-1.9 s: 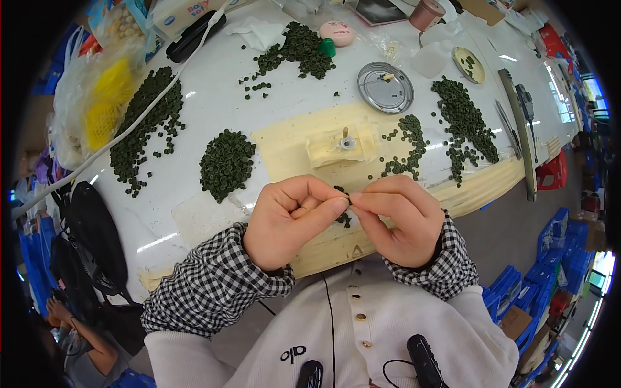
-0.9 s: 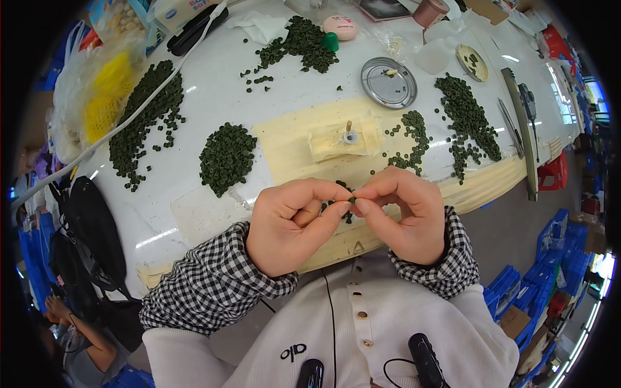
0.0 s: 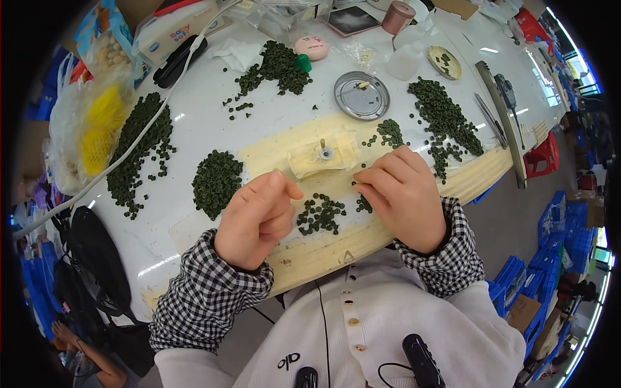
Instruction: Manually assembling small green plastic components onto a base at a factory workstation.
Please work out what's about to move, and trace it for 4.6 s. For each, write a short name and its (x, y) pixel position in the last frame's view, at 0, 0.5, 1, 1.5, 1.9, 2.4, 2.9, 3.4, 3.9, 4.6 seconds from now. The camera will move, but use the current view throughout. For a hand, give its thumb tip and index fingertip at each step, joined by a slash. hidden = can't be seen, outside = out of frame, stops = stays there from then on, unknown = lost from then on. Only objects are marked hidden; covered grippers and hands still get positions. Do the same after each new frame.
left hand: (276, 169)/(297, 198) (243, 167)/(281, 215) (302, 221)/(310, 204) (306, 214)/(318, 220) (302, 201)/(320, 190) (302, 203)/(318, 192) (309, 211)/(315, 198) (310, 215)/(314, 203) (314, 216)/(324, 203) (316, 221)/(323, 209)
right hand: (368, 190)/(371, 183) (372, 183)/(377, 179) (364, 191)/(357, 177) (354, 199)/(346, 188) (348, 205)/(339, 192) (345, 206)/(339, 195) (343, 208)/(338, 199) (336, 212)/(333, 200) stops

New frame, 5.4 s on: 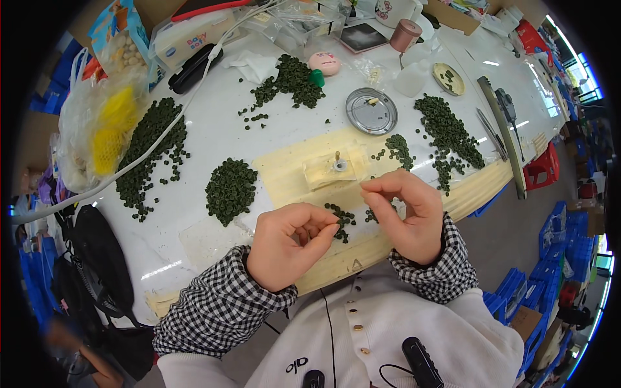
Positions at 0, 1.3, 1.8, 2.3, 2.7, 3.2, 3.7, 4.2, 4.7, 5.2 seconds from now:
crumpled white tissue: (252, 66) (252, 66) (252, 66) (252, 66) (252, 66) (252, 66) (252, 66) (252, 66) (263, 67) (240, 37)
large pile of green plastic parts: (151, 148) (151, 148) (151, 148) (145, 144) (144, 149) (134, 144) (118, 131) stops
left hand: (330, 232)/(330, 225) (270, 214)/(236, 154) (202, 168)/(200, 147) (172, 149)/(152, 127) (175, 186)/(118, 182) (161, 155)/(113, 144) (211, 153)/(212, 125) (234, 75)/(243, 61) (255, 73)/(252, 69) (231, 41)/(228, 38)
right hand: (372, 197)/(367, 187) (389, 177)/(387, 170) (387, 180)/(384, 175) (391, 177)/(386, 173) (386, 185)/(382, 180) stops

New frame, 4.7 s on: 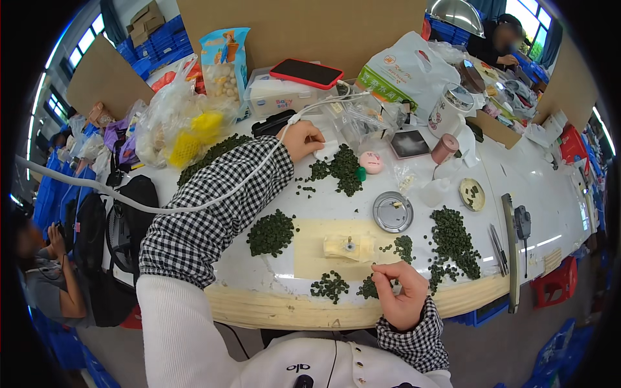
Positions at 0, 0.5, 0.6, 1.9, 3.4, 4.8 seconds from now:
crumpled white tissue: (328, 146) (319, 118) (314, 112) (311, 122) stops
handful of green plastic parts: hidden hidden hidden (336, 167) hidden (298, 281)
left hand: (321, 148)/(320, 143) (311, 116)/(309, 112) (305, 112)/(303, 109) (338, 186)/(347, 152) (331, 131)/(322, 145) (302, 259)/(314, 271)
right hand: (379, 274)/(379, 267) (380, 273)/(381, 265) (381, 272)/(381, 265) (379, 277)/(378, 269) (378, 273)/(378, 266) (365, 290)/(364, 281)

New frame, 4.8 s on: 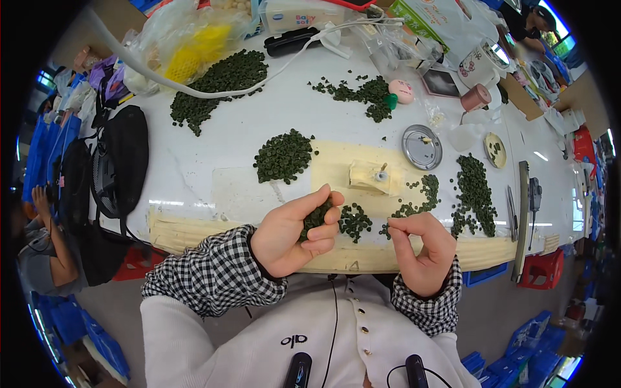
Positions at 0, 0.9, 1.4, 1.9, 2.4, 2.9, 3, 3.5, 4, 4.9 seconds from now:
handful of green plastic parts: (316, 215) (342, 227) (338, 220) (337, 216) (334, 211) (335, 208) (335, 208) stops
tiny green plastic disc: (388, 225) (376, 232) (376, 233) (424, 190) hidden hidden hidden hidden hidden hidden
left hand: (323, 189)/(338, 203) (357, 198)/(376, 220) (369, 224)/(369, 236) (362, 223)/(372, 225) (357, 215)/(370, 214) (355, 210)/(367, 208) (354, 211)/(366, 208) (355, 212)/(364, 208) (356, 215)/(363, 211) (357, 218)/(366, 214)
right hand: (394, 230)/(396, 220) (382, 239)/(386, 231) (378, 239)/(385, 232) (432, 197)/(435, 193) (418, 200)/(422, 197) (412, 210)/(419, 203) (395, 222)/(401, 212) (380, 216)/(381, 213) stops

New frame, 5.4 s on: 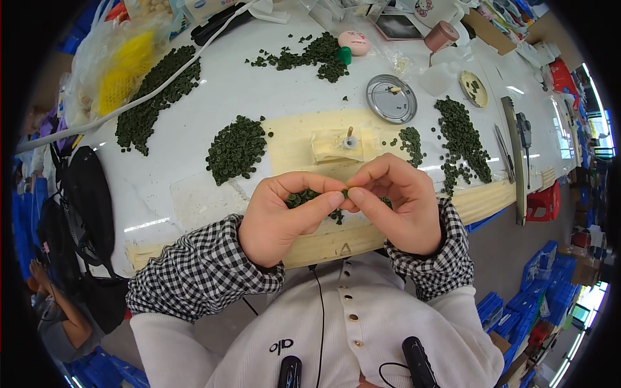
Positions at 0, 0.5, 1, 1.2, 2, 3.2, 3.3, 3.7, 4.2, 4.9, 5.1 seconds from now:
handful of green plastic parts: (301, 198) (300, 195) (295, 210) (297, 213) (289, 217) (297, 196) (296, 198) (295, 200) stops
left hand: (333, 195)/(343, 193) (332, 193)/(337, 193) (309, 174)/(330, 182) (311, 179)/(332, 192) (312, 194)/(337, 188) (321, 200)/(336, 188) (322, 203)/(334, 190) (331, 214)/(330, 200) (325, 200)/(338, 195) (323, 196)/(339, 200) (322, 197)/(340, 201)
right hand: (358, 196)/(353, 185) (368, 186)/(366, 174) (376, 210)/(381, 201) (376, 206)/(378, 198) (397, 185)/(392, 175) (379, 203)/(371, 190) (372, 204)/(366, 191) (359, 207)/(357, 195) (355, 203)/(350, 191) (346, 207)/(344, 191) (347, 213)/(342, 199)

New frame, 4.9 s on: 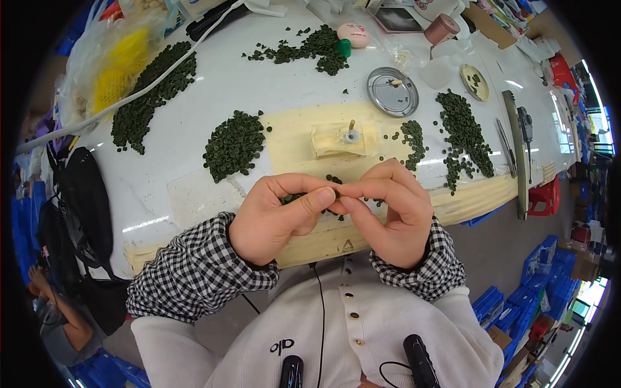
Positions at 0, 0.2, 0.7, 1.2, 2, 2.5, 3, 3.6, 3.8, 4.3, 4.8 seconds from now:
handful of green plastic parts: (292, 198) (293, 198) (296, 199) (294, 198) (296, 201) hidden hidden (301, 192) (297, 199) (288, 213) (291, 191)
left hand: (324, 191)/(341, 196) (323, 193)/(341, 197) (330, 200)/(340, 202) (331, 201)/(338, 201) (333, 203)/(332, 204) (315, 181)/(331, 186) (321, 181)/(340, 191) (327, 189)/(348, 189) (317, 177)/(337, 196) (311, 174)/(337, 177) (318, 184)/(330, 187)
right hand: (348, 203)/(346, 187) (349, 209)/(344, 195) (354, 209)/(354, 194) (357, 204)/(353, 189) (355, 201)/(347, 191) (376, 204)/(380, 196) (383, 210)/(375, 193) (386, 210)/(381, 193) (390, 202)/(386, 186) (378, 195)/(382, 187) (345, 203)/(350, 189)

